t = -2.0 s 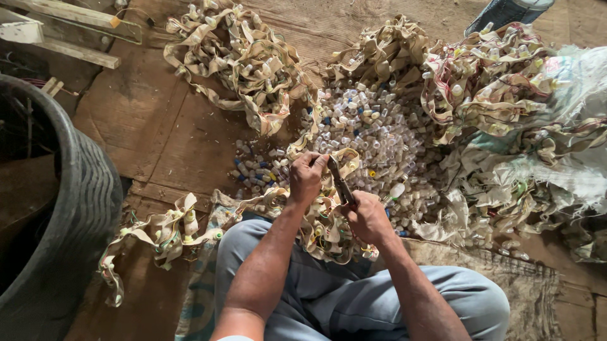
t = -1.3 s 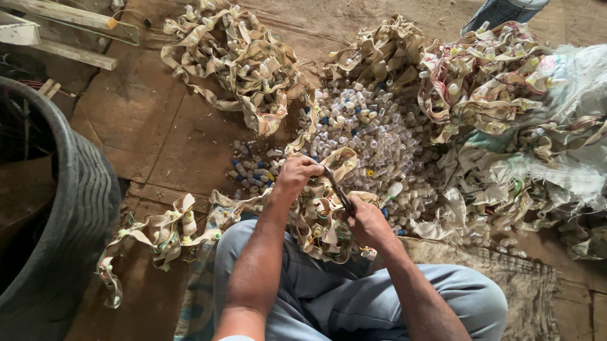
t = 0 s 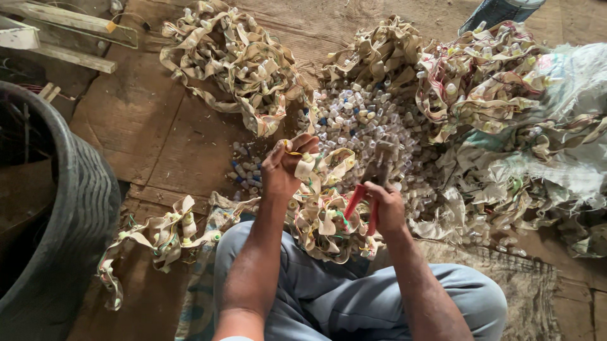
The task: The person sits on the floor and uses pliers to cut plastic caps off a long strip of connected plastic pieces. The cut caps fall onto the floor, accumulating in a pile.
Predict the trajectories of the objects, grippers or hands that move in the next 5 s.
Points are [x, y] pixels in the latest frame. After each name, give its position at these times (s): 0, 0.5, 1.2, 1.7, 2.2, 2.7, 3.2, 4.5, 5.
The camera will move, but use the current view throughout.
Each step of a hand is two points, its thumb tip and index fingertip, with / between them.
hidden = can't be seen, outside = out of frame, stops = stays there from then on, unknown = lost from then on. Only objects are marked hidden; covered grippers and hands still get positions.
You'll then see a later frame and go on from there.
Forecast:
red-handled pliers: [377, 184] [357, 182] [367, 174] [358, 184] [371, 177] [373, 178] [377, 176] [400, 172] [369, 185]
long beige strip with plastic caps: [321, 201] [327, 203] [332, 207] [323, 205] [330, 212] [332, 212] [334, 213] [329, 210] [326, 209]
left hand: [279, 143]/[301, 137] [303, 161]/[313, 168] [328, 173]/[329, 174] [316, 163]/[307, 159] [347, 185]/[340, 177] [350, 176]/[339, 157] [345, 181]/[335, 154] [321, 161]/[310, 144] [317, 157]/[305, 139]
right hand: [370, 180]/[364, 178] [341, 193]/[345, 178] [353, 181]/[357, 171] [353, 190]/[350, 191] [354, 182]/[359, 173] [359, 180]/[363, 174] [362, 177]/[366, 172] [386, 179]/[384, 175] [362, 196]/[359, 190]

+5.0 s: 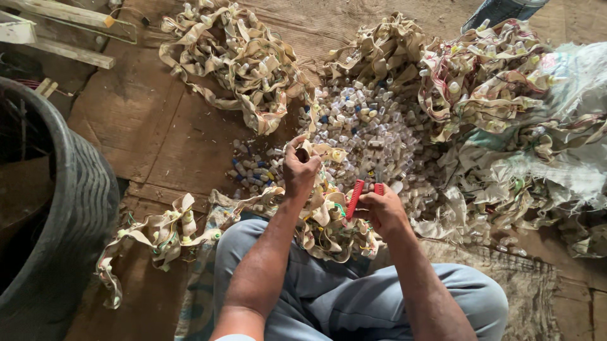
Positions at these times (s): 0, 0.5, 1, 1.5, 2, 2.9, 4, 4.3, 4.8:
red-handled pliers: [370, 185] [375, 184] [349, 190] [349, 189] [363, 183] [388, 177] [385, 170] [383, 171] [367, 177]
long beige strip with plastic caps: [326, 208] [326, 209] [325, 211] [327, 210] [326, 209] [340, 215] [338, 216] [338, 217] [330, 215]
left hand: [319, 156]/[307, 138] [319, 157]/[307, 139] [320, 155]/[307, 136] [322, 158]/[311, 138] [312, 156]/[304, 137] [348, 187]/[352, 184] [348, 185]/[353, 174] [346, 181]/[348, 178] [331, 160]/[326, 152]
right hand: [363, 196]/[360, 190] [359, 193]/[356, 191] [361, 214]/[357, 206] [348, 204]/[357, 189] [356, 190]/[357, 202] [371, 179]/[376, 175] [366, 179]/[376, 170] [369, 175]/[374, 166] [361, 185]/[362, 183]

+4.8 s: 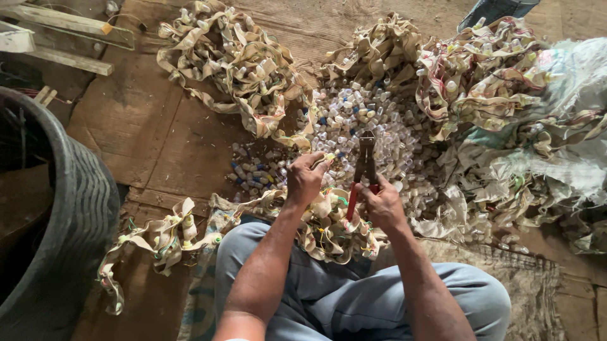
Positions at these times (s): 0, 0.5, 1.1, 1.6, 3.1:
red-handled pliers: [363, 177] [353, 182] [350, 185] [352, 190] [353, 190]
right hand: [358, 185]/[359, 183] [361, 206]/[354, 179] [353, 204]/[353, 178] [349, 210]/[345, 192] [347, 203]/[346, 189]

